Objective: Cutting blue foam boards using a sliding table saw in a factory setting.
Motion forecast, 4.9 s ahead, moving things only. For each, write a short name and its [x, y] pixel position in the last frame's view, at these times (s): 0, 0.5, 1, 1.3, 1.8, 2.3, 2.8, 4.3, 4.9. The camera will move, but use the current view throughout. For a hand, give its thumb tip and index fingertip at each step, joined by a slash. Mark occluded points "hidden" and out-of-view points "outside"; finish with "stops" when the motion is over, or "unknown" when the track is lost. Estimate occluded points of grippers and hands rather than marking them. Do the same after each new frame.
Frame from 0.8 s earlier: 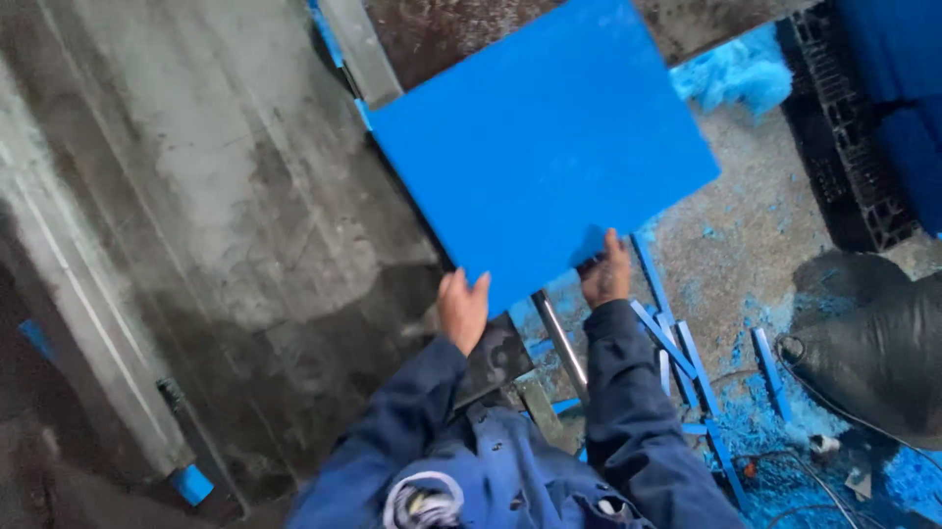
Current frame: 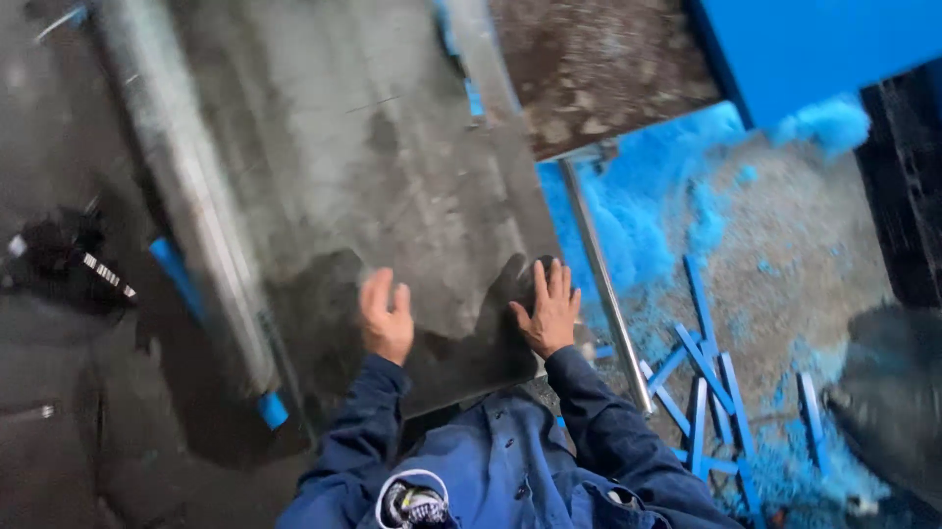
left hand: [402, 290]/[389, 273] [213, 232]/[162, 221] [205, 214]/[153, 206] [209, 219]/[157, 212] [208, 217]/[157, 211] [210, 219]/[160, 213] [211, 215]/[157, 209] [175, 142]/[131, 98] [165, 131]/[112, 95]
right hand: [513, 308]/[539, 266] [475, 287]/[495, 232] [477, 276]/[499, 220] [478, 279]/[499, 223] [480, 272]/[502, 216] [480, 267]/[499, 211] [481, 263]/[499, 207] outside outside

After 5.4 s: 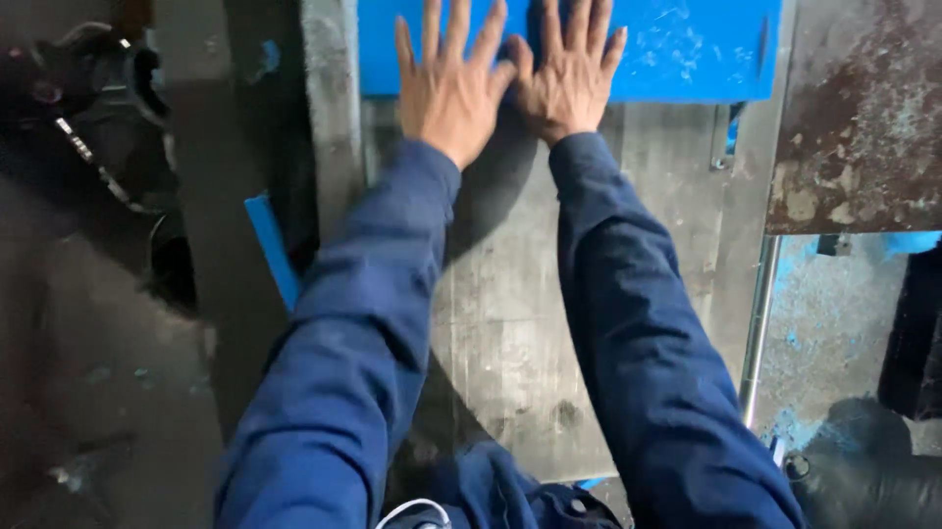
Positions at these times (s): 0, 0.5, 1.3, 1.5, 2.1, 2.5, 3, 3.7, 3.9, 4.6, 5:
blue foam board: [567, 41] [564, 86] [606, 148] [603, 210] [589, 384] [539, 517] [517, 481] [519, 513] [522, 520] [879, 427] outside
narrow blue foam offcut strip: hidden hidden [813, 166] [805, 239] [782, 446] [782, 446] [725, 320] outside stops
left hand: [508, 65]/[494, 3] [504, 92]/[480, 29] [535, 175]/[517, 112] [527, 241]/[511, 182] [512, 458]/[498, 415] outside outside outside outside [729, 423]/[694, 419] [804, 452]/[792, 417]
right hand: [515, 39]/outside [528, 103]/[564, 51] [575, 162]/[619, 111] [568, 228]/[612, 178] [548, 448]/[587, 411] outside [720, 388]/[734, 390] outside outside [866, 520]/[858, 515] [911, 445]/[926, 452]

